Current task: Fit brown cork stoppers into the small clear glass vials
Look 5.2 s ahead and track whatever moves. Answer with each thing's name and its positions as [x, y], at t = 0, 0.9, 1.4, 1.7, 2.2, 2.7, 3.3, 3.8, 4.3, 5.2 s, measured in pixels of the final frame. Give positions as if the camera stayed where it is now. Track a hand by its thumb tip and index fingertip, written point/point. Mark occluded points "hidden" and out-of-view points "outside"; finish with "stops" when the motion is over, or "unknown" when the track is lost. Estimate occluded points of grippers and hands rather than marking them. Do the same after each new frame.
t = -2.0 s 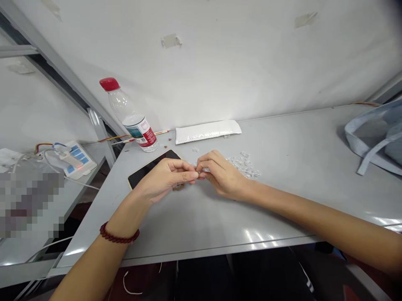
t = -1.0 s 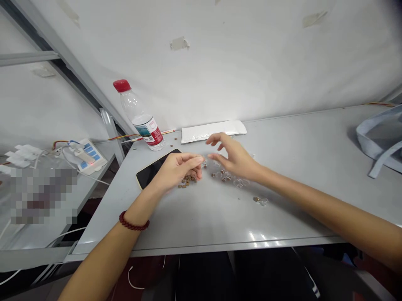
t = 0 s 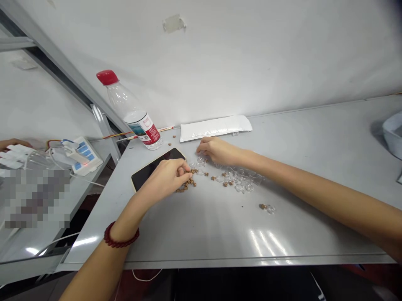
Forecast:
brown cork stopper: [192, 171] [216, 180] [199, 169] [192, 165] [208, 182] [224, 179] [242, 179] [243, 182] hidden hidden
small clear glass vial: hidden hidden hidden hidden hidden [249, 152] [239, 174] [239, 178] [244, 182] [238, 180]
left hand: [192, 175]/[189, 178] [214, 184]/[212, 184] [197, 167]/[192, 167] [189, 163]/[185, 164] [204, 181]/[202, 179] [223, 178]/[222, 179] [243, 181]/[243, 182] [243, 181]/[241, 185] [247, 184]/[243, 185] [244, 185]/[238, 185]
right hand: [208, 153]/[198, 156] [235, 172]/[233, 174] [158, 279]/[154, 242] [185, 247]/[165, 233] [225, 185]/[216, 181] [254, 149]/[245, 148] [250, 179]/[235, 179] [250, 180]/[234, 184] [251, 182]/[238, 188] [245, 184]/[233, 187]

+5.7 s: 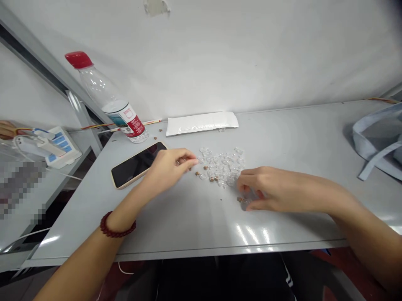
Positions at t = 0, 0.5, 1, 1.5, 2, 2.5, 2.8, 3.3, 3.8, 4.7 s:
small glass vial with cork: [243, 200] [219, 162] hidden hidden hidden hidden hidden hidden hidden hidden
small clear glass vial: hidden hidden hidden [179, 158] [179, 152] [175, 145] [189, 146] hidden hidden hidden
small clear glass vial: hidden hidden hidden hidden hidden hidden hidden [182, 160] [183, 147] [180, 146]
left hand: [197, 161]/[195, 164] [164, 166]/[167, 167] [171, 167]/[176, 168] [182, 169]/[178, 173] [182, 156]/[176, 158] [176, 143]/[172, 153] [184, 165]/[179, 166] [180, 168]/[178, 170] [181, 157]/[181, 154] [184, 153]/[186, 144]
right hand: [248, 203]/[251, 201] [223, 165]/[217, 164] [187, 153]/[182, 149] [184, 157]/[180, 162] [188, 152]/[184, 158] [180, 147]/[180, 156] [194, 146]/[190, 151] [190, 164]/[187, 168] [186, 146]/[182, 147] [179, 147]/[179, 149]

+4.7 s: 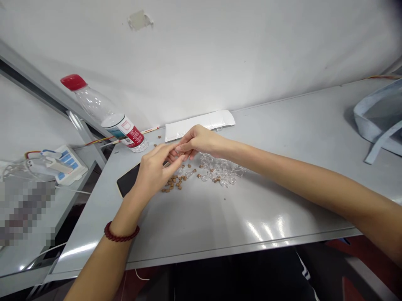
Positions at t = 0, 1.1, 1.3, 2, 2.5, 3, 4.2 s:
small clear glass vial: [179, 151] [197, 150] hidden hidden hidden hidden hidden
small clear glass vial: hidden hidden hidden [188, 151] [189, 154] [185, 156] [191, 160]
left hand: [183, 157]/[184, 148] [187, 165]/[188, 169] [187, 163]/[188, 164] [187, 157]/[188, 157] [190, 157]/[186, 159] [187, 159]/[183, 163] [192, 168]/[188, 168]
right hand: [178, 152]/[178, 154] [204, 154]/[200, 153] [203, 154]/[202, 153] [187, 152]/[190, 152] [187, 156]/[188, 156] [184, 153]/[183, 155] [202, 165]/[196, 165]

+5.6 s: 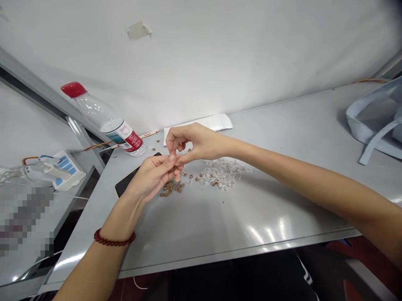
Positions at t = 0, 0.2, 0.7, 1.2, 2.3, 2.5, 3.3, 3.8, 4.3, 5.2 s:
small clear glass vial: [175, 157] [190, 155] hidden hidden hidden hidden hidden hidden hidden hidden
small clear glass vial: hidden hidden hidden [200, 153] [203, 178] [202, 180] [201, 181] [203, 183] [190, 163] hidden
left hand: [181, 155]/[181, 169] [192, 165]/[188, 160] [171, 181]/[172, 182] [177, 183]/[179, 188] [209, 183]/[203, 184] [206, 181]/[201, 184] [209, 184]/[200, 188] [210, 182]/[214, 193] [189, 166]/[191, 156] [174, 178]/[176, 180]
right hand: [180, 160]/[174, 154] [196, 160]/[190, 154] [211, 158]/[207, 159] [205, 156]/[202, 155] [210, 182]/[202, 183] [210, 182]/[202, 185] [210, 182]/[200, 188] [210, 180]/[200, 187] [209, 168]/[202, 165] [217, 163]/[202, 167]

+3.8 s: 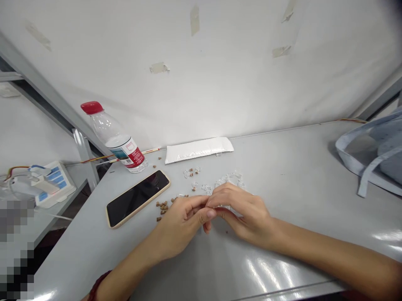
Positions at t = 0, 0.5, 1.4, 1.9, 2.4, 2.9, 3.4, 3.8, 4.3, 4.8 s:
small clear glass vial: [209, 209] [192, 185] hidden hidden hidden hidden hidden hidden hidden hidden
small clear glass vial: hidden hidden [206, 185] [212, 182] [207, 197] [207, 202] [208, 202] [202, 199] [188, 190] hidden
left hand: [216, 208]/[219, 221] [192, 188]/[193, 177] [174, 200]/[176, 203] [197, 196]/[193, 199] [209, 204]/[206, 206] [212, 209]/[205, 212] [219, 217]/[208, 210] [208, 205]/[198, 204] [194, 191]/[182, 197] [193, 192]/[186, 186]
right hand: [216, 207]/[207, 215] [212, 192]/[205, 187] [220, 186]/[204, 189] [215, 179]/[207, 176] [207, 199]/[204, 196] [210, 198]/[203, 207] [206, 197]/[201, 197] [207, 199]/[200, 195] [221, 184]/[218, 190] [221, 184]/[218, 191]

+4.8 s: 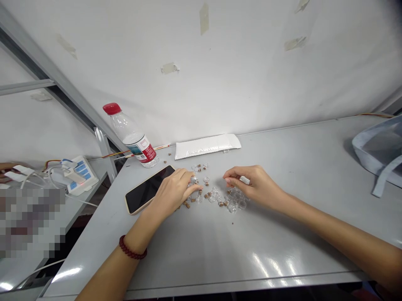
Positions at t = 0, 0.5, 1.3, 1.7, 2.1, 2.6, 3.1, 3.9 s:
small clear glass vial: hidden hidden hidden hidden [219, 184] [214, 195] stops
left hand: [201, 186]/[194, 180] [184, 181]/[182, 188] [196, 207]/[193, 207] [197, 201]/[191, 207] [212, 197]/[206, 198] [219, 203]/[209, 201] [223, 205]/[223, 196] [218, 201]/[213, 192]
right hand: [228, 178]/[225, 185] [232, 176]/[226, 181] [235, 174]/[225, 178] [226, 182]/[224, 181] [223, 185]/[217, 181] [227, 197]/[212, 201] [224, 197]/[214, 198] [225, 193]/[215, 191]

